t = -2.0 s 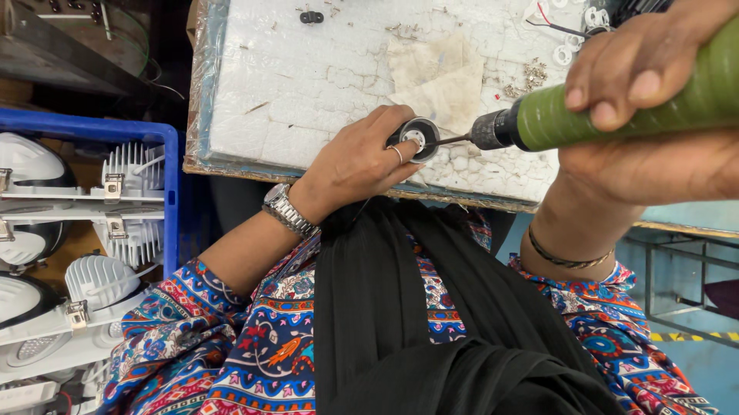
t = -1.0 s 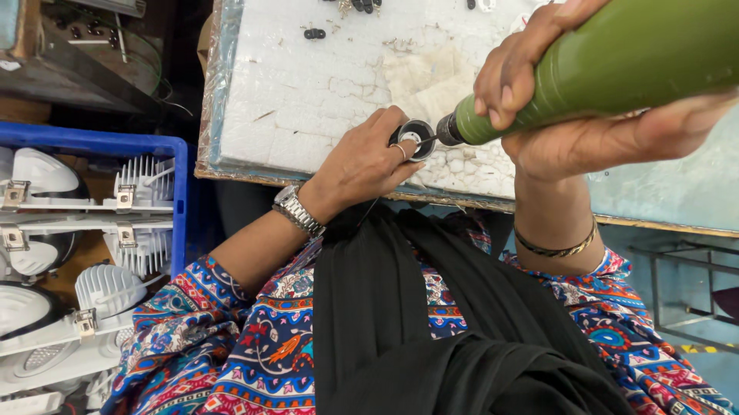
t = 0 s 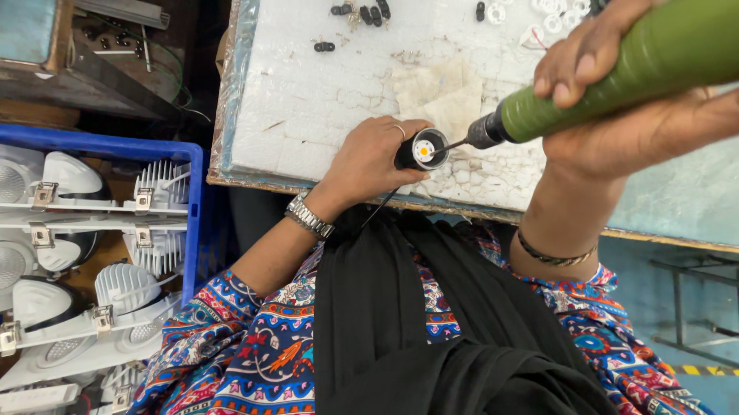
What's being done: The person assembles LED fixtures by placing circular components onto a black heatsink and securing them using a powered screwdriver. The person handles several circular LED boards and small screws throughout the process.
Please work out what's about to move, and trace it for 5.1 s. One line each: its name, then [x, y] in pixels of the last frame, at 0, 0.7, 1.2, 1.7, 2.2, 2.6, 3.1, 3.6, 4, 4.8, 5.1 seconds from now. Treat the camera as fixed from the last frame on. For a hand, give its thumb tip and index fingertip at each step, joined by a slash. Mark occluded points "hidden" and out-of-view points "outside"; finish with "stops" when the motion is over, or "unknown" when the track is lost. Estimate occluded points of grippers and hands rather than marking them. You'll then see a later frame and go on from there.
green powered screwdriver: [606, 78] [578, 50] [564, 54] [563, 67] [685, 41] hidden hidden hidden hidden hidden hidden
black finned heatsink with LED and cable: [421, 151] [420, 151] [419, 151] [420, 157] [412, 143] [362, 86] [447, 141] [438, 157] [428, 155] [419, 158] [416, 155]
left hand: [423, 178]/[429, 127] [422, 180]/[430, 128] [420, 179]/[429, 126] [423, 184]/[430, 133] [423, 166]/[422, 118] [335, 83]/[349, 63] [452, 158]/[451, 106] [443, 182]/[454, 118] [441, 175]/[430, 128] [428, 169]/[433, 129] [417, 169]/[428, 129]
right hand: outside/[623, 48] outside/[579, 56] outside/[564, 48] [737, 84]/[540, 27] outside/[681, 32] [446, 135]/[441, 101] [457, 156]/[452, 116] [466, 138]/[452, 130] [475, 128]/[471, 120] [446, 157]/[450, 147] [428, 185]/[426, 181]

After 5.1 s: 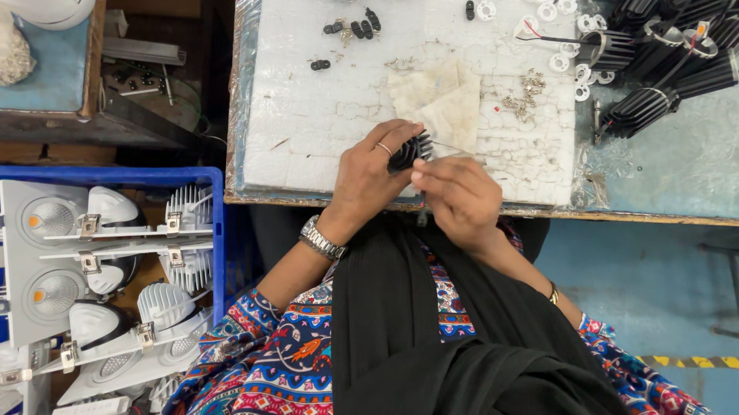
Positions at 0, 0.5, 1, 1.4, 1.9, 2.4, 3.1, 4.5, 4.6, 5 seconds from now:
small black plastic cable clamp: [470, 10] [470, 10] [470, 10] [470, 10] [470, 10] [465, 7] [433, 147] [415, 150] stops
left hand: [415, 165]/[419, 124] [413, 168]/[417, 130] [409, 170]/[416, 130] [412, 182]/[412, 137] [415, 176]/[414, 153] [412, 157]/[409, 146] [407, 172]/[409, 138] [414, 176]/[411, 142] [415, 175]/[411, 142] [412, 161]/[415, 146]
right hand: [424, 179]/[420, 175] [408, 201]/[413, 194] [408, 200]/[409, 195] [408, 203]/[408, 199] [443, 195]/[426, 192] [465, 14]/outside [442, 155]/[444, 145] [426, 161]/[420, 154] [426, 161]/[422, 155] [432, 167]/[426, 158]

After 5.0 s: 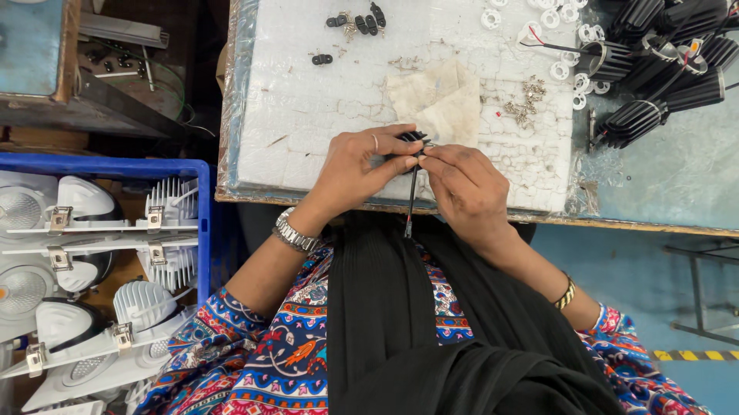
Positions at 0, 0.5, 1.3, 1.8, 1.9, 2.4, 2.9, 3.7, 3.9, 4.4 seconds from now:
green powered screwdriver: hidden hidden hidden hidden hidden outside outside outside [702, 21] [660, 63]
right hand: [431, 168]/[426, 159] [411, 187]/[443, 144] [420, 179]/[435, 161] [549, 33]/[558, 21] [555, 26]/[562, 16] outside outside outside outside/[695, 32] outside

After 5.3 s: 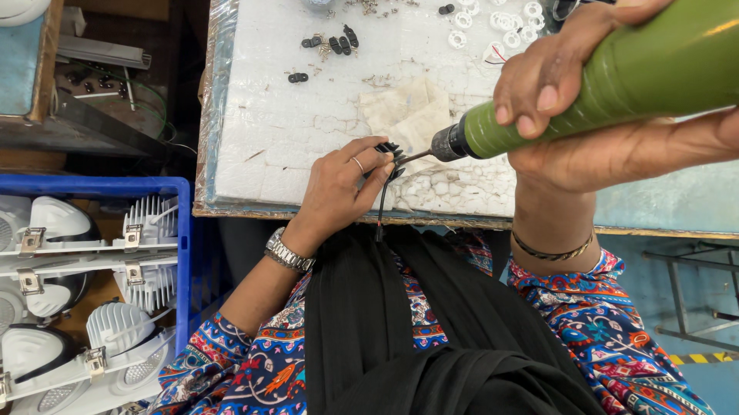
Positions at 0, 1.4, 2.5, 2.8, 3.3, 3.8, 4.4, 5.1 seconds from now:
green powered screwdriver: [595, 88] [548, 66] [561, 78] [560, 91] [555, 131] [662, 43] [627, 36] [609, 81]
left hand: [388, 167]/[385, 164] [392, 172]/[393, 162] [387, 163]/[392, 155] [384, 168]/[391, 158] [384, 171]/[392, 148] [386, 191]/[383, 155] [398, 190]/[388, 152] [404, 184]/[399, 178]
right hand: outside/[622, 16] outside/[534, 90] [723, 107]/[527, 88] outside/[526, 67] [721, 196]/[547, 81] outside/[677, 31] outside/[624, 6] outside/[654, 62]

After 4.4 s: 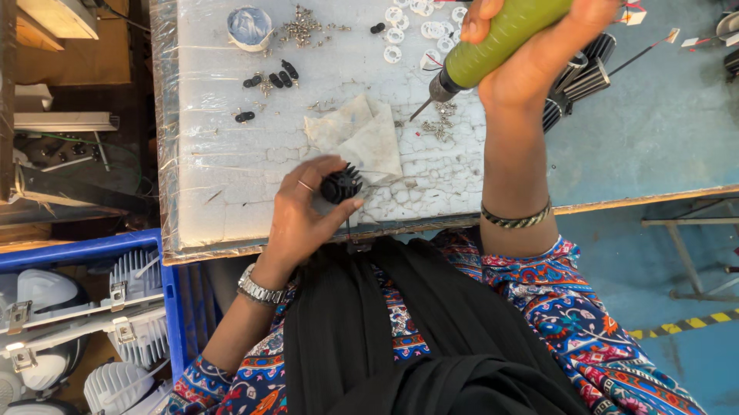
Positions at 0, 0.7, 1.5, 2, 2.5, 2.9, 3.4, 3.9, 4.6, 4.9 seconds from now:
green powered screwdriver: [515, 25] [508, 67] [466, 67] [446, 67] [444, 75] [432, 81] [433, 76] [417, 90] [378, 84] [366, 98]
left hand: [356, 201]/[337, 166] [360, 193]/[354, 188] [362, 200]/[345, 172] [357, 193]/[334, 169] [344, 191]/[332, 168] [329, 186]/[332, 173] [334, 167]/[336, 158] [333, 165]/[336, 160] [335, 165]/[340, 160] [346, 207]/[342, 160]
right hand: outside/[507, 1] [653, 57]/[535, 44] [620, 67]/[460, 57] [603, 57]/[428, 59] [608, 78]/[433, 62] [600, 78]/[419, 57] [594, 83]/[419, 62] [570, 85]/[401, 44] [513, 94]/[345, 74] [497, 83]/[335, 91]

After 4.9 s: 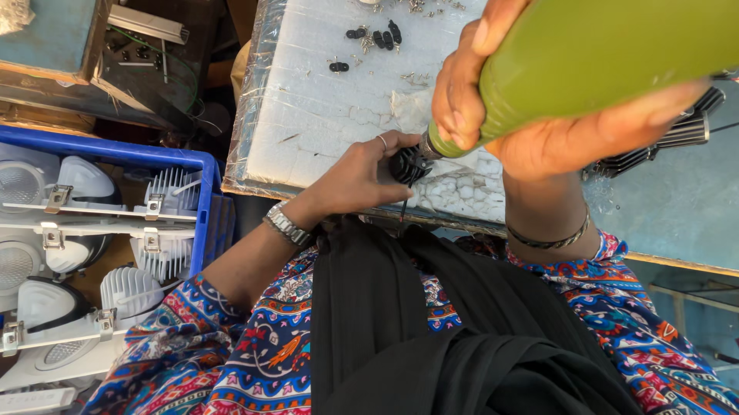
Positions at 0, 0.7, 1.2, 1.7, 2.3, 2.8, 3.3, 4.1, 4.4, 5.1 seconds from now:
green powered screwdriver: [537, 75] [635, 90] [737, 124] [718, 97] [692, 60] [631, 137] [572, 145] [632, 85] [629, 56] [589, 67]
black finned heatsink with LED and cable: [409, 165] [416, 168] [426, 166] [429, 158] [423, 161] [423, 163] [422, 162] [414, 162] [410, 161] [410, 158]
left hand: [408, 188]/[417, 140] [425, 189]/[426, 143] [437, 192]/[427, 145] [443, 180]/[419, 148] [436, 184]/[418, 147] [434, 182]/[419, 137] [432, 186]/[418, 138] [430, 182]/[415, 137] [426, 181]/[408, 150] [425, 178]/[410, 148]
right hand: [721, 93]/[493, 60] outside/[673, 32] outside unknown

